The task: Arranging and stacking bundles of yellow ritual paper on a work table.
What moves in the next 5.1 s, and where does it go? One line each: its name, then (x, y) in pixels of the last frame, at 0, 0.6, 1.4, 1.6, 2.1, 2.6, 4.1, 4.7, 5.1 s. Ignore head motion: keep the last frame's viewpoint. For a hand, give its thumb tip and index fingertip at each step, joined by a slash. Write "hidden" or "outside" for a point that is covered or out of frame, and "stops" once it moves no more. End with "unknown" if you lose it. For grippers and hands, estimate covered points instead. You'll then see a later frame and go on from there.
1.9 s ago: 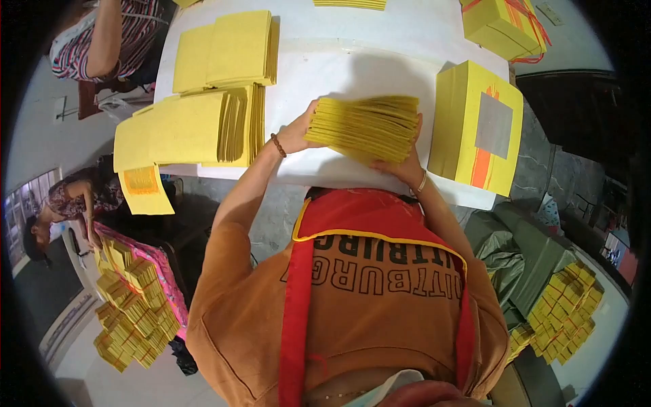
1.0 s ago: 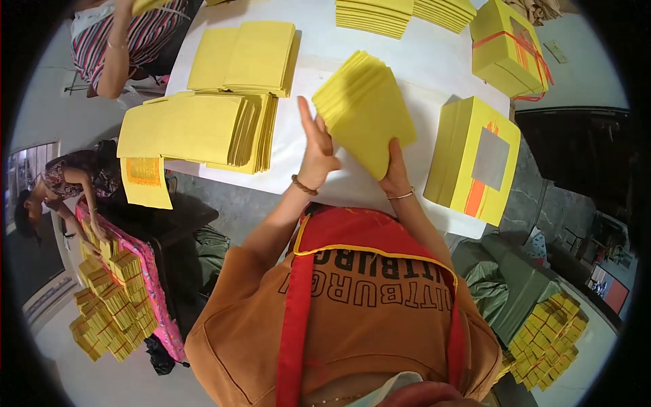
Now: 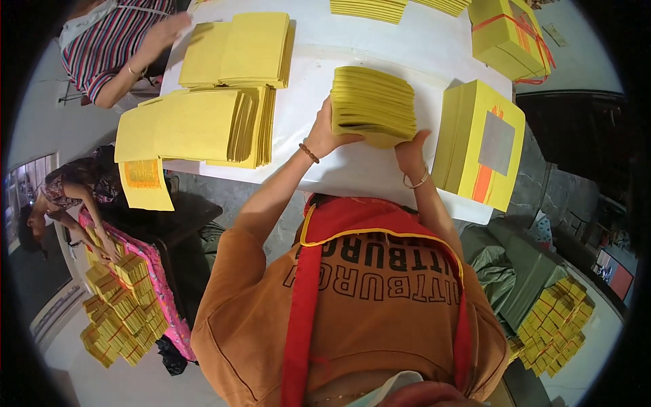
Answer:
stack of folded yellow paper: (373, 105) (377, 115) (383, 114) (383, 112) (376, 107) (365, 119) (368, 102) (364, 106) (366, 110)
left hand: (360, 140)/(345, 99) (359, 163)/(350, 94) (360, 166)/(336, 93) (355, 175)/(288, 94) (356, 140)/(296, 83) (342, 142)/(327, 91) (361, 144)/(287, 83) (358, 138)/(345, 95) (360, 143)/(358, 116)
right hand: (420, 126)/(398, 104) (368, 150)/(391, 115) (384, 141)/(383, 113) (404, 132)/(386, 108) (406, 138)/(415, 103) (375, 158)/(394, 110) (394, 134)/(381, 111) (367, 147)/(393, 88) (362, 152)/(376, 102)

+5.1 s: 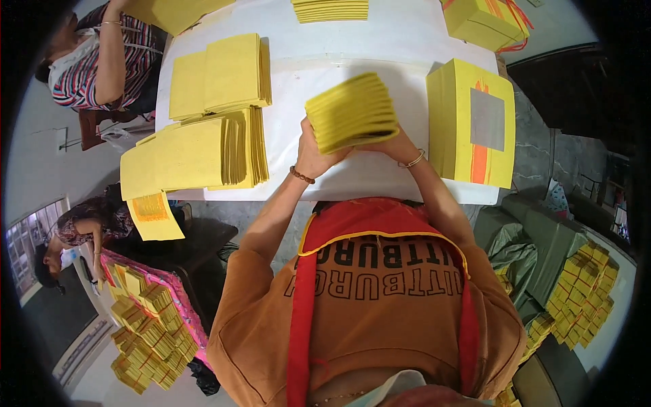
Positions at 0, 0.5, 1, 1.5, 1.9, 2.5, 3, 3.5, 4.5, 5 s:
stack of folded yellow paper: (352, 112) (353, 98) (377, 119) (383, 103) (451, 122) (503, 127) (490, 115) (481, 112) (478, 107) (400, 16)
left hand: (351, 145)/(344, 120) (347, 148)/(345, 120) (354, 185)/(360, 79) (369, 126)/(328, 56) (444, 154)/(395, 55) (507, 153)/(488, 80) (512, 140)/(504, 79) (514, 137)/(490, 64) (514, 128)/(457, 59) (394, 11)/(398, 9)
right hand: (354, 154)/(360, 101) (384, 141)/(383, 107) (395, 154)/(407, 101) (436, 105)/(459, 67) unknown

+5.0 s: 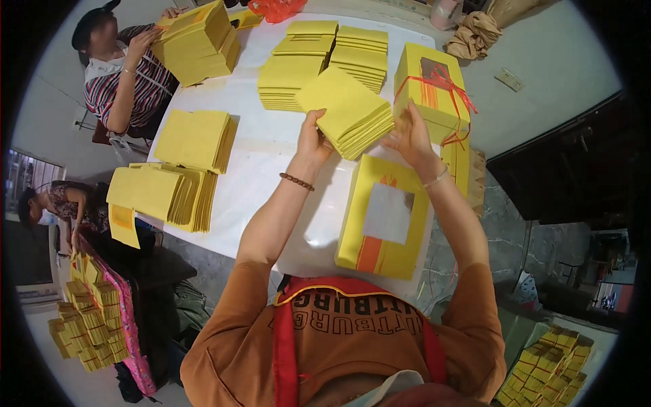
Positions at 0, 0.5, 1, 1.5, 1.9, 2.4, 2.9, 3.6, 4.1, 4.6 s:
stack of folded yellow paper: (345, 111) (350, 99) (350, 100) (348, 99) (351, 98) (350, 96) (345, 104) stops
left hand: (322, 109)/(333, 106) (345, 104)/(351, 109) (348, 101)/(349, 107) (348, 100)/(348, 113) (351, 97)/(354, 115) (335, 110)/(338, 122) (328, 165)/(335, 165) (331, 199)/(344, 192) (338, 215)/(334, 193) (348, 268)/(361, 245)
right hand: (410, 99)/(394, 105) (383, 92)/(370, 98) (372, 96)/(363, 100) (369, 98)/(365, 105) (371, 95)/(370, 101) (370, 92)/(366, 99) (430, 146)/(420, 131) (429, 228)/(417, 212) (422, 233)/(432, 207) (400, 251)/(399, 235)

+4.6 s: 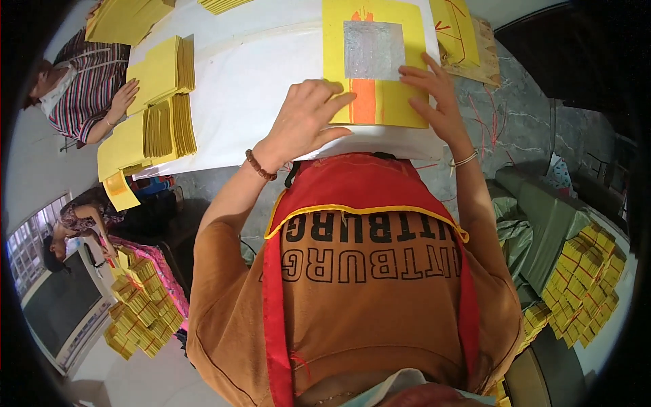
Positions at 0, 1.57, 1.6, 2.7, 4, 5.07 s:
yellow paper sheets with silver foil: (374, 61) (375, 55) (375, 54) (374, 56) (380, 55) (274, 71)
left hand: (346, 129)/(354, 96) (331, 83)/(353, 63) (329, 81)/(355, 62) (337, 63)/(321, 36) (375, 90)/(387, 61) (297, 90)/(285, 65)
right hand: (408, 100)/(402, 80) (413, 91)/(406, 78) (414, 91)/(406, 79) (411, 70)/(421, 47) (408, 106)/(410, 74) (445, 87)/(441, 76)

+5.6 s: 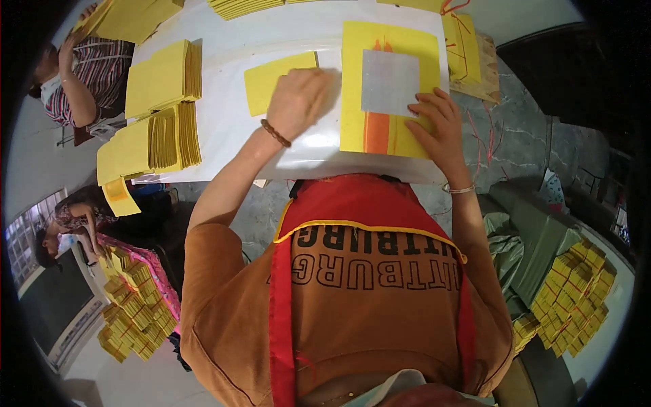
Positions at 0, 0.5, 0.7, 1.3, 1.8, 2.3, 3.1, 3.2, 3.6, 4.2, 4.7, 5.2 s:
yellow paper sheets with silver foil: (390, 88) (390, 90) (391, 91) (392, 86) (391, 113) (393, 87) (397, 88) (395, 87) (395, 88) (392, 89) (281, 82) (282, 82)
left hand: (327, 95)/(328, 78) (370, 141)/(369, 134) (364, 132)/(363, 132) (366, 129)/(370, 116) (345, 137)/(362, 125) (347, 91)/(341, 92) (388, 111)/(394, 76) (401, 131)/(411, 92) (397, 141)/(406, 99) (382, 111)/(406, 86) (283, 104)/(289, 79) (287, 104)/(295, 79)
right hand: (411, 124)/(414, 109) (419, 115)/(414, 107) (437, 107)/(417, 109) (423, 124)/(418, 113) (423, 146)/(419, 134) (424, 109)/(430, 88) (421, 104)/(426, 87) (422, 104)/(427, 86) (404, 133)/(415, 101) (457, 121)/(448, 101) (447, 122)/(446, 104) (438, 123)/(435, 112)

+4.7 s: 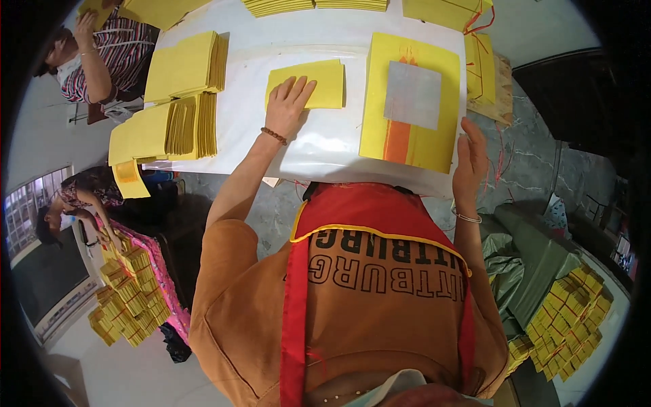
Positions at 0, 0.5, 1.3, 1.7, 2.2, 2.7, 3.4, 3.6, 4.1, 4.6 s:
yellow paper sheets with silver foil: (412, 99) (412, 99) (412, 99) (409, 100) (411, 98) (411, 97) (411, 98) (411, 98) (412, 96) (407, 132)
left hand: (304, 106)/(314, 82) (308, 107)/(319, 83) (324, 96)/(325, 80) (383, 159)/(390, 145) (377, 131)/(376, 129) (378, 121)/(376, 123) (378, 163)/(393, 144) (383, 158)/(389, 144) (371, 122)/(390, 106) (362, 143)/(381, 137)
right hand: (462, 138)/(463, 121) (453, 139)/(451, 128) (425, 147)/(423, 131) (434, 141)/(427, 132) (468, 131)/(431, 128) (438, 145)/(433, 128) (434, 143)/(433, 128) (435, 144)/(433, 128) (438, 139)/(440, 127) (434, 159)/(433, 146)

